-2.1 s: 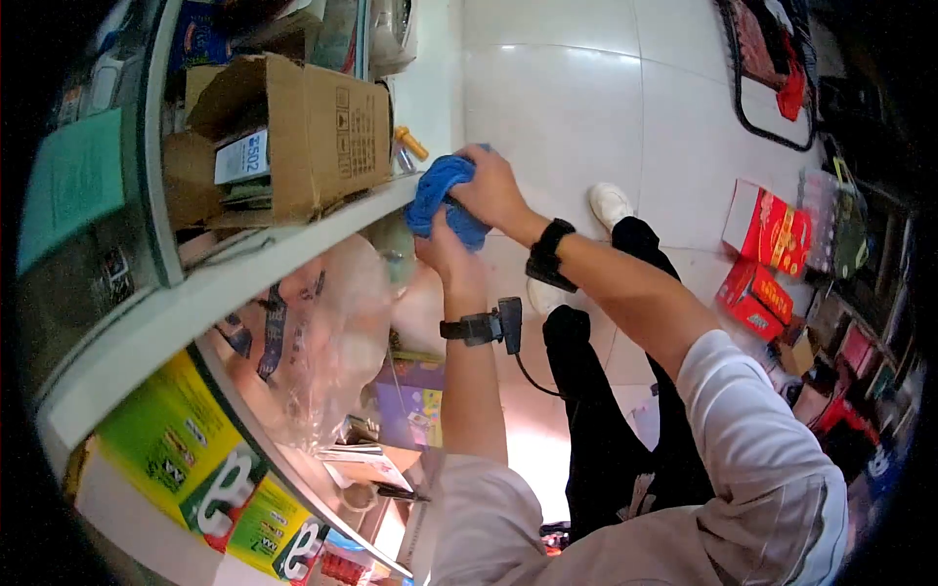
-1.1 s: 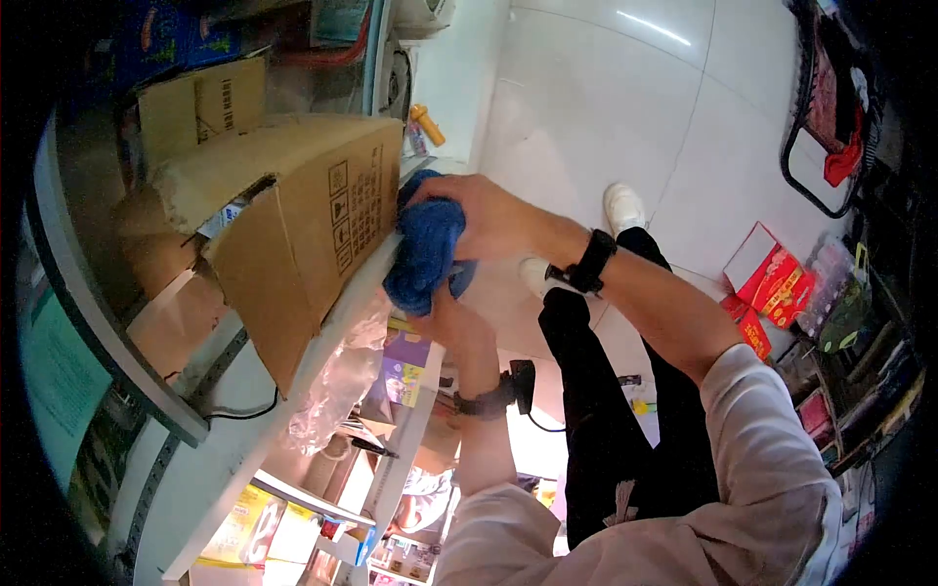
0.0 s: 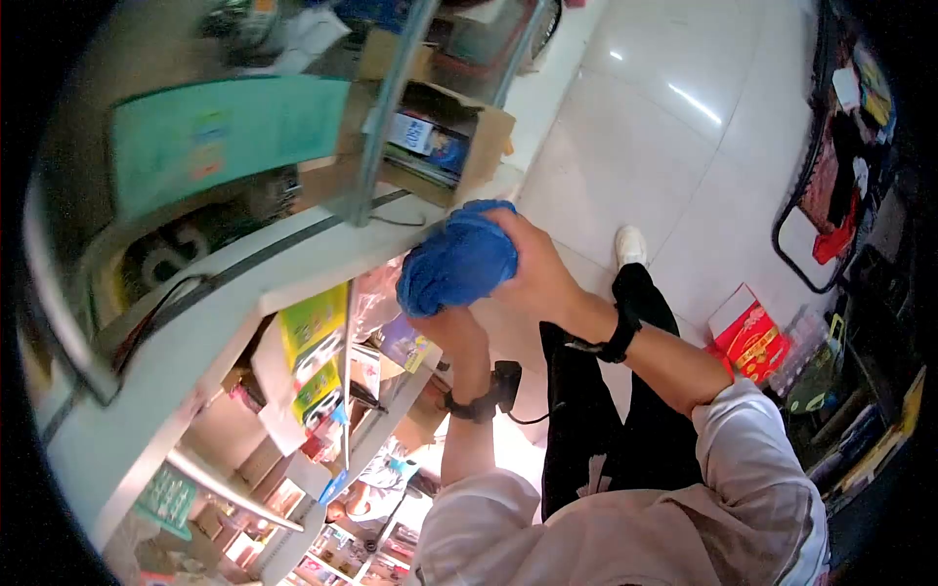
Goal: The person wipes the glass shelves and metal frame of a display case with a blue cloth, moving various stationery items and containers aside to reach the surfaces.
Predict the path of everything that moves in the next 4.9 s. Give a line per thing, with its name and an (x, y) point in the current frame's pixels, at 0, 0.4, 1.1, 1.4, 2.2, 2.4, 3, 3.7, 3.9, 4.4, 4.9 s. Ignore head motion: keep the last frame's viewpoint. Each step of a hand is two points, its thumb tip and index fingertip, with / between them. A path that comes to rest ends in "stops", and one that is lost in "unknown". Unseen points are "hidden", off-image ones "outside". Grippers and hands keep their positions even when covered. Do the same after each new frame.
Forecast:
blue cloth: (457, 258) (244, 429) hidden hidden hidden hidden hidden hidden hidden hidden hidden
left hand: (443, 269)/(422, 256) (253, 427)/(217, 395) unknown
right hand: (471, 280)/(471, 222) (247, 471)/(168, 395) unknown

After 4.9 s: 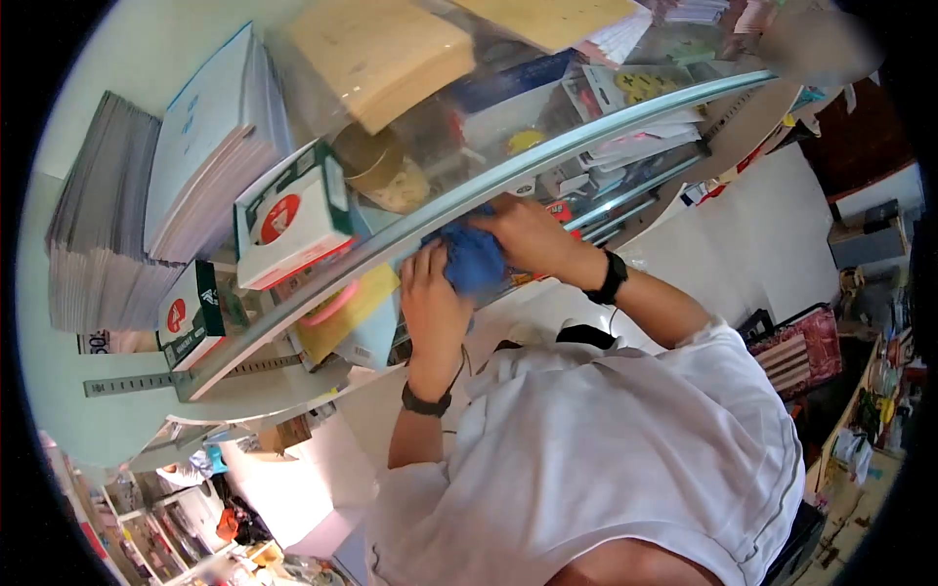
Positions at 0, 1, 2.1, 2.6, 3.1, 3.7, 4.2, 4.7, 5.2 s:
blue cloth: (471, 253) (525, 239) (525, 217) (494, 230) (482, 271) (495, 276) (521, 243) (490, 246) (501, 273)
left hand: (460, 281)/(450, 241) (515, 267)/(503, 226) (508, 255)/(500, 218) (471, 261)/(468, 225) (466, 306)/(454, 269) (477, 304)/(464, 269) (493, 266)/(490, 232) (466, 272)/(468, 238) (478, 297)/(479, 257)
right hand: (493, 241)/(469, 221) (550, 232)/(527, 209) (554, 225)/(533, 192) (524, 233)/(502, 202) (507, 274)/(485, 242) (521, 276)/(506, 246) (537, 259)/(532, 223) (516, 256)/(504, 225) (528, 277)/(515, 250)

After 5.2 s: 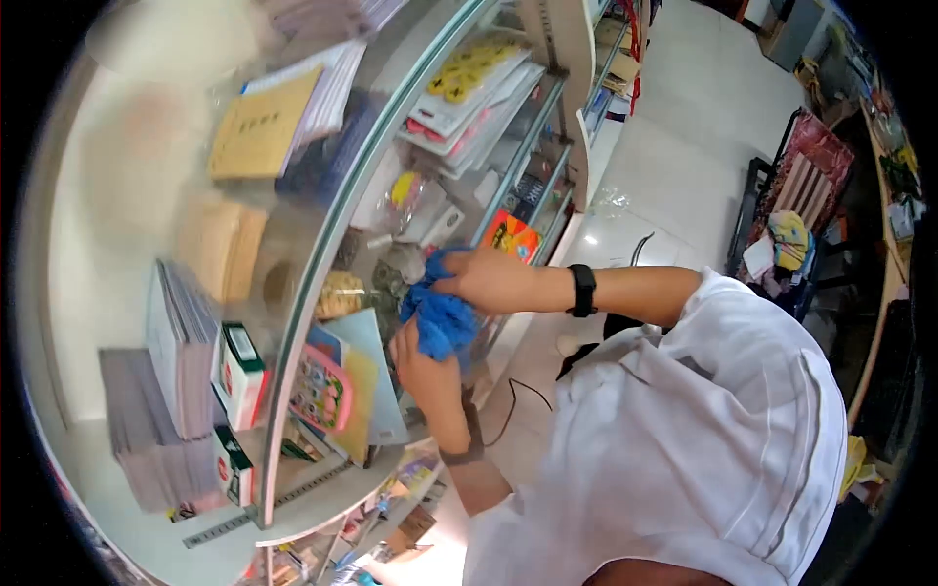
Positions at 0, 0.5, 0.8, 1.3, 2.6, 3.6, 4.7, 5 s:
blue cloth: (441, 312) (569, 182) outside (610, 49) (626, 65) (597, 74) (595, 79) (592, 100)
left hand: (438, 342)/(414, 312) (565, 211)/(537, 184) (618, 22)/outside (603, 66)/(577, 46) (627, 82)/(611, 67) (604, 81)/(587, 68) (594, 96)/(580, 85) (600, 110)/(583, 99)
right hand: (466, 301)/(438, 287) (592, 176)/(567, 158) (641, 1)/outside (612, 50)/(601, 14) (640, 63)/(619, 45) (604, 65)/(591, 64) (607, 71)/(594, 68) (607, 95)/(595, 93)

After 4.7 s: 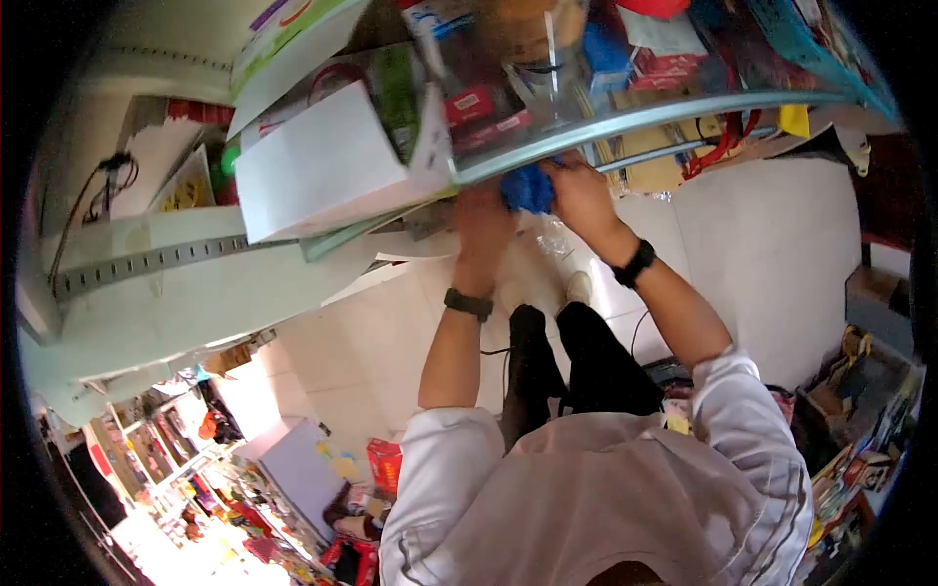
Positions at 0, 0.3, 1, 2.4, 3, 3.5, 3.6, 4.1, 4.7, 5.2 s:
blue cloth: (528, 189) (478, 221) (547, 206) (661, 227) (734, 83) (719, 86) (736, 98) (697, 105) (795, 156) hidden
left hand: (504, 206)/(496, 179) (473, 242)/(461, 213) (531, 224)/(528, 191) (631, 231)/(635, 194) (710, 140)/(719, 61) (671, 142)/(691, 61) (681, 142)/(709, 69) (635, 171)/(661, 87) (757, 187)/(798, 83) unknown
right hand: (554, 196)/(541, 174) (514, 227)/(496, 212) (573, 218)/(560, 197) (686, 229)/(677, 200) (759, 112)/(748, 57) (743, 114)/(738, 59) (756, 129)/(755, 81) (720, 136)/(714, 80) (797, 165)/(795, 109) unknown

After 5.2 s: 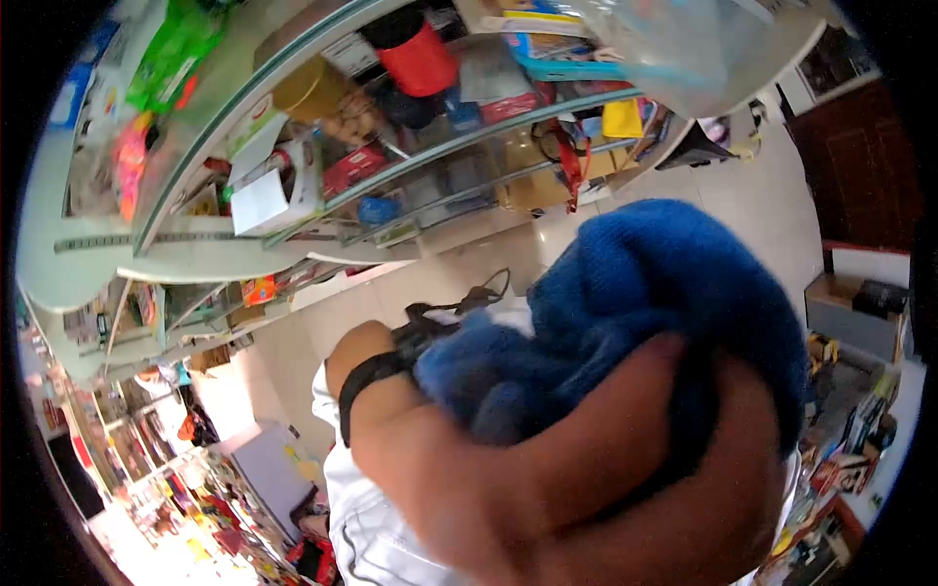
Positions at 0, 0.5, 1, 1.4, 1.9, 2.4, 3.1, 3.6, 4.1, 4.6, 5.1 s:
blue cloth: (630, 322) (631, 362) (247, 297) (237, 68) (159, 260) (147, 438) (121, 405) (198, 80) (193, 117) (198, 150) (95, 357)
left hand: (670, 424)/(769, 384) (687, 465)/(690, 420) (249, 349)/(164, 321) (213, 127)/(189, 85) (156, 271)/(96, 261) (150, 471)/(115, 448) (116, 429)/(95, 420) (202, 123)/(153, 59) (181, 158)/(158, 98) (200, 180)/(172, 128) (109, 358)/(81, 363)
right hand: (562, 367)/(540, 322) (596, 402)/(553, 374) (326, 281)/(213, 167) (260, 65)/(234, 17) (184, 233)/(148, 180) (157, 406)/(132, 371) (131, 373)/(105, 339) (217, 70)/(191, 23) (230, 94)/(200, 57) (229, 144)/(171, 100) (111, 346)/(67, 343)

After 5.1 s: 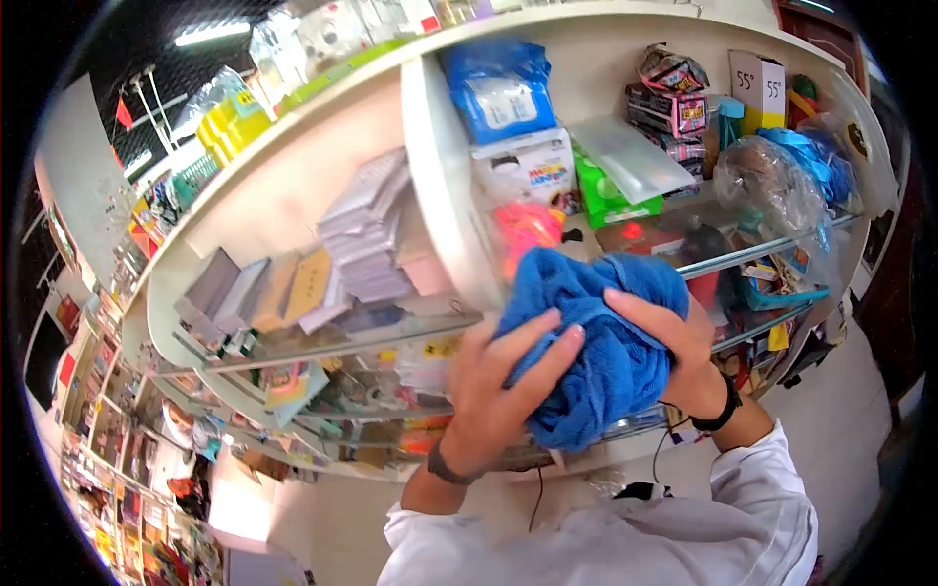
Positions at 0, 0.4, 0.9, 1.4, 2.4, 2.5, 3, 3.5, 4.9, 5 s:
blue cloth: (594, 340) (415, 98) (418, 138) (426, 227) (509, 189) (504, 169) (444, 167) (390, 220) (383, 176) (387, 225)
left hand: (551, 364)/(576, 327) (381, 108)/(371, 76) (387, 149)/(383, 111) (403, 223)/(393, 181) (457, 163)/(468, 136) (460, 148)/(472, 122) (423, 168)/(413, 116) (396, 227)/(415, 210) (404, 185)/(409, 170) (411, 236)/(401, 210)
right hand: (601, 349)/(604, 287) (412, 87)/(415, 65) (409, 123)/(402, 108) (413, 208)/(426, 163) (473, 207)/(474, 180) (466, 190)/(468, 165) (440, 201)/(450, 144) (408, 168)/(410, 153) (406, 157)/(406, 141) (403, 194)/(401, 182)

